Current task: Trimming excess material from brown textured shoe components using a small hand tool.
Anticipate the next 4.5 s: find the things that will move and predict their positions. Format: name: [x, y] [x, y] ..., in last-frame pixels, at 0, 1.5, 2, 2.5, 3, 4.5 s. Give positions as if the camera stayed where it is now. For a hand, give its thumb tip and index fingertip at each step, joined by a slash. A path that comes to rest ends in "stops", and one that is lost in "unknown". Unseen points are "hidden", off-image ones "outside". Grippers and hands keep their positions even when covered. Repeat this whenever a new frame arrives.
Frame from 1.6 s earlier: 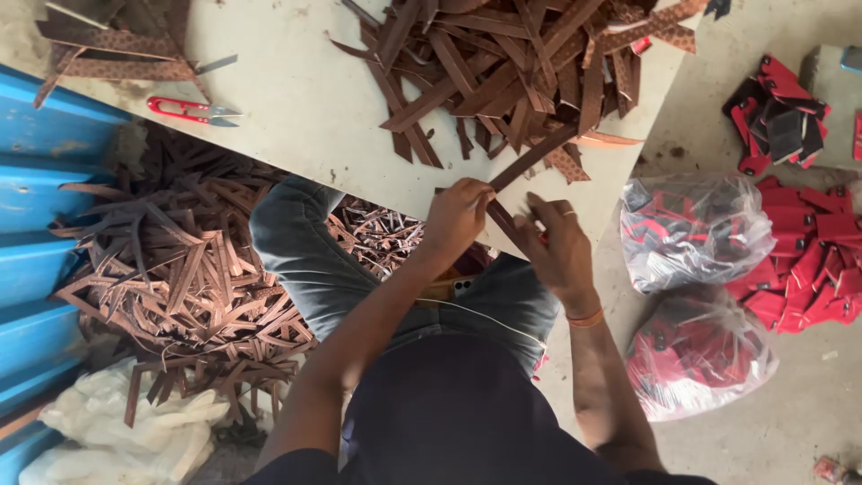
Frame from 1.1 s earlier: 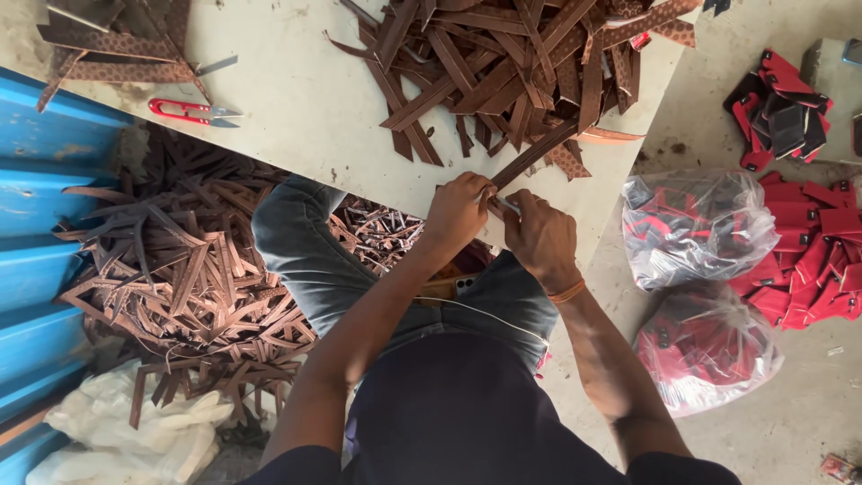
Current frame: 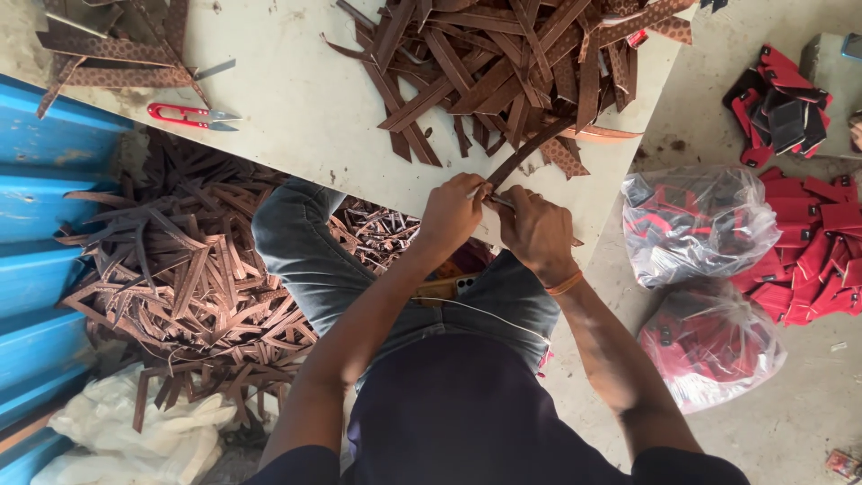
small metal trimming blade: [500, 201] [498, 202] [493, 197] [496, 196] [489, 190] [486, 190]
left hand: [487, 186]/[482, 188] [481, 193]/[477, 192] [473, 188]/[469, 189] [471, 189]/[469, 189] [464, 181]/[471, 185] [464, 186]/[461, 184]
right hand: [497, 205]/[510, 203] [498, 207]/[509, 192] [494, 201]/[506, 191] [497, 199]/[507, 189] [493, 196]/[504, 187] [479, 191]/[495, 180]

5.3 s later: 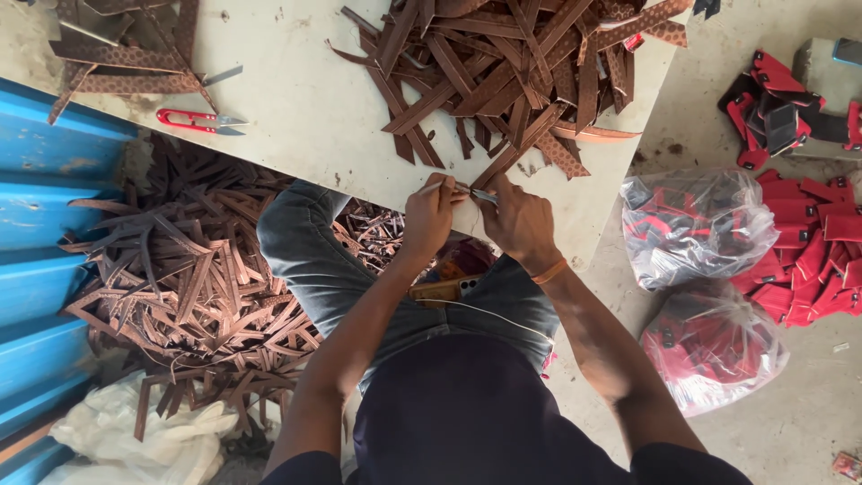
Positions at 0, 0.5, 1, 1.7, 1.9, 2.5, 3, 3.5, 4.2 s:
small metal trimming blade: [482, 195] [484, 198] [490, 236] [542, 273] [552, 285] hidden hidden hidden hidden
brown V-shaped shoe strap: [493, 171] [494, 171] [489, 204] [517, 237] [511, 250] [436, 248] hidden hidden hidden
left hand: [454, 180]/[457, 193] [446, 179]/[458, 192] [437, 215]/[450, 223] [390, 229]/[390, 248] [419, 250]/[424, 261] [422, 255]/[436, 265] [282, 279]/[291, 268] [443, 249]/[447, 242] [434, 256]/[437, 249]
right hand: [479, 198]/[495, 188] [479, 202]/[495, 191] [472, 239]/[489, 229] [522, 275]/[528, 262] [529, 284]/[520, 270] [466, 293]/[450, 269] [597, 96]/[622, 91] [627, 123]/[652, 108] [732, 45]/[731, 49]

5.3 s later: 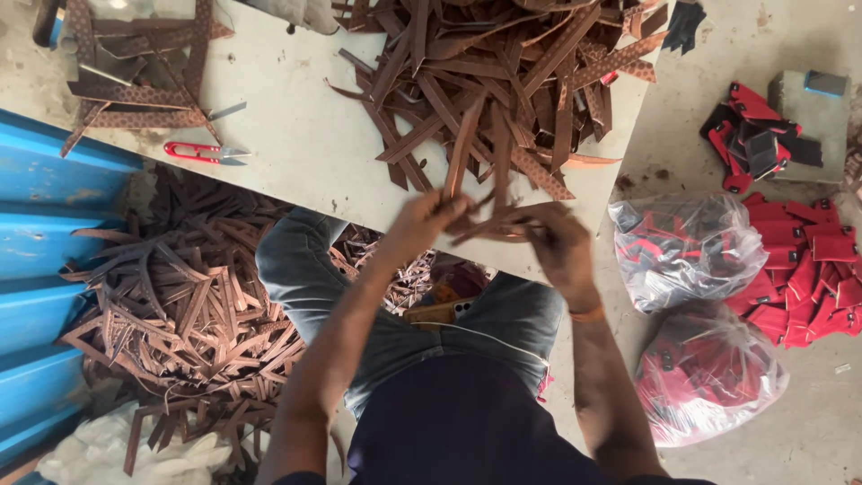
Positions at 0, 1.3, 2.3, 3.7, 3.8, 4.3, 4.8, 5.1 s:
small metal trimming blade: hidden [511, 240] [499, 234] [494, 236] [489, 235] [487, 231] [484, 233] [480, 229]
brown V-shaped shoe strap: [458, 162] [466, 116] stops
left hand: [462, 205]/[469, 211] [493, 245]/[485, 225] [484, 222]/[479, 224] [467, 223]/[470, 219] [468, 223]/[471, 219] [465, 221]/[465, 221] [459, 213]/[461, 220] [457, 209]/[463, 217]
right hand: [520, 232]/[515, 215] [497, 240]/[508, 237] [500, 238]/[506, 232] [490, 240]/[500, 232] [488, 238]/[499, 233] [483, 233]/[494, 223] [478, 237]/[493, 224] [476, 232]/[489, 227]

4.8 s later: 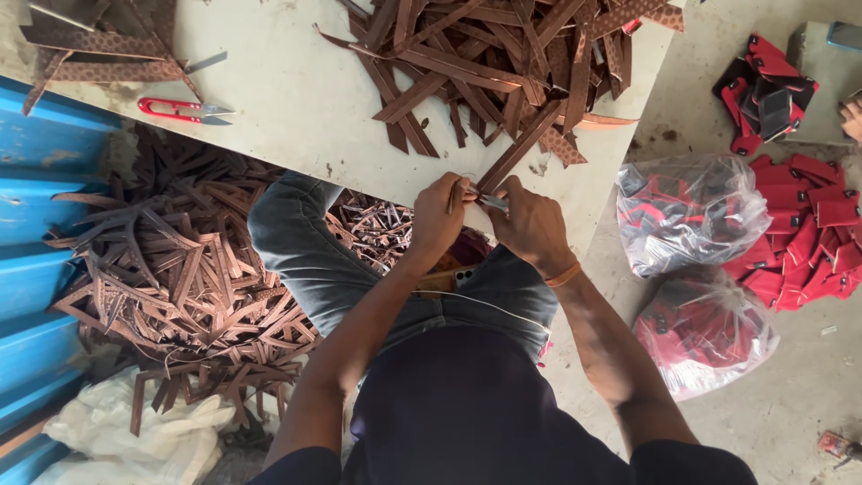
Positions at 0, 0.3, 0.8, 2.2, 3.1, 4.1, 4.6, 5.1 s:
small metal trimming blade: [493, 202] [488, 197] [489, 197] [486, 197] [485, 229] [524, 229] [527, 191] [534, 206]
brown V-shaped shoe strap: [496, 174] [496, 170] [496, 168] [492, 170] [457, 205] hidden hidden hidden
brown V-shaped shoe strap: [474, 71] [474, 71] [474, 71] [474, 71] [474, 71] [476, 154] [483, 160] [494, 161]
left hand: [466, 180]/[468, 187] [464, 175]/[470, 184] [467, 193]/[464, 190] [450, 178]/[455, 185] [419, 222]/[429, 214] [482, 192]/[476, 174] [472, 195]/[467, 178] [476, 187]/[476, 183]
right hand: [487, 206]/[503, 192] [485, 201]/[498, 195] [487, 198]/[497, 184] [479, 202]/[492, 184] [466, 236]/[475, 224] [510, 229]/[520, 215] [511, 192]/[526, 189] [514, 212]/[530, 189]

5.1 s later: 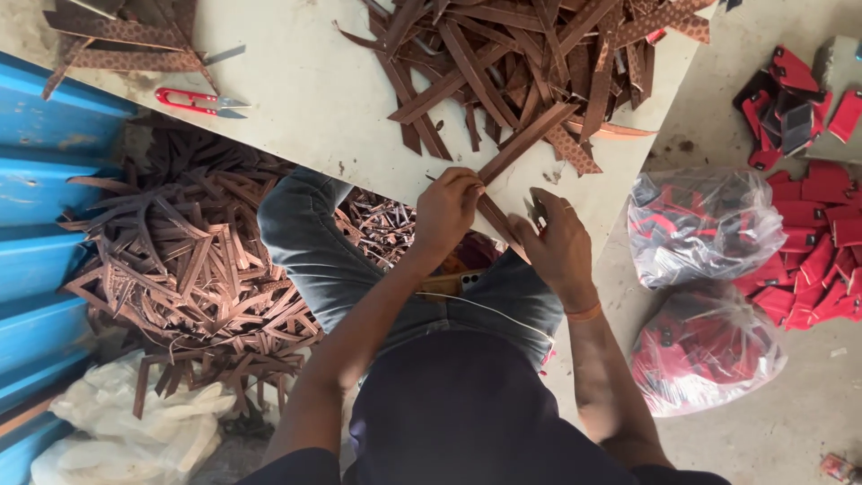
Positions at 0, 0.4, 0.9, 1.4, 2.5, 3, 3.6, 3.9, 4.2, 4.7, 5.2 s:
small metal trimming blade: [535, 212] [498, 206] [491, 196] [497, 194] [490, 195] [491, 197] [490, 200] [481, 196] stops
left hand: [478, 190]/[477, 186] [474, 191]/[474, 183] [476, 194]/[474, 184] [469, 181]/[468, 181] [469, 184]/[468, 180] [467, 177]/[466, 181] [463, 192]/[465, 182] [459, 183]/[457, 180] [453, 174]/[453, 180] [456, 182]/[453, 179] [436, 167]/[440, 178]
right hand: [514, 216]/[531, 194] [493, 211]/[507, 203] [495, 204]/[500, 195] [494, 200]/[503, 188] [494, 198]/[503, 193] [490, 200]/[500, 196] [490, 203]/[500, 189] [484, 202]/[490, 183] stops

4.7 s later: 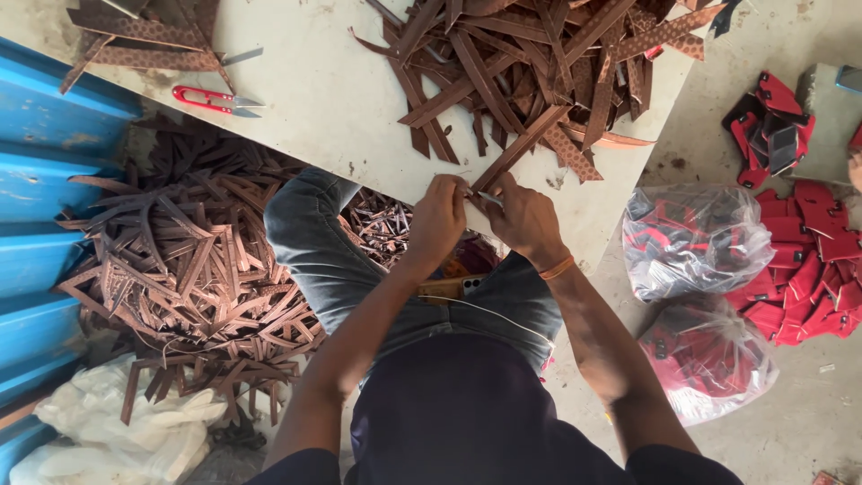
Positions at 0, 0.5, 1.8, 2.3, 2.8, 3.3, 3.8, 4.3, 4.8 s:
small metal trimming blade: [489, 198] [488, 198] [485, 200] [459, 188] [509, 210] [560, 232] [550, 216] [541, 200] [542, 211]
brown V-shaped shoe strap: [490, 175] [491, 173] [309, 245] hidden hidden hidden hidden hidden hidden
brown V-shaped shoe strap: [431, 128] [431, 128] [431, 128] [424, 168] [474, 203] [506, 155] [509, 166] [502, 174] [501, 178]
left hand: [462, 186]/[459, 183] [443, 170]/[446, 182] [300, 243]/[327, 246] [326, 220]/[339, 215] [468, 257]/[474, 230] [493, 205]/[489, 189] [495, 197]/[495, 178] [495, 209]/[493, 190] [492, 198]/[489, 194]
right hand: [489, 203]/[499, 183] [486, 201]/[497, 189] [463, 207]/[464, 193] [434, 200]/[443, 193] [539, 275]/[517, 252] [547, 230]/[544, 219] [548, 192]/[555, 174] [519, 203]/[518, 195] [523, 215]/[538, 193]

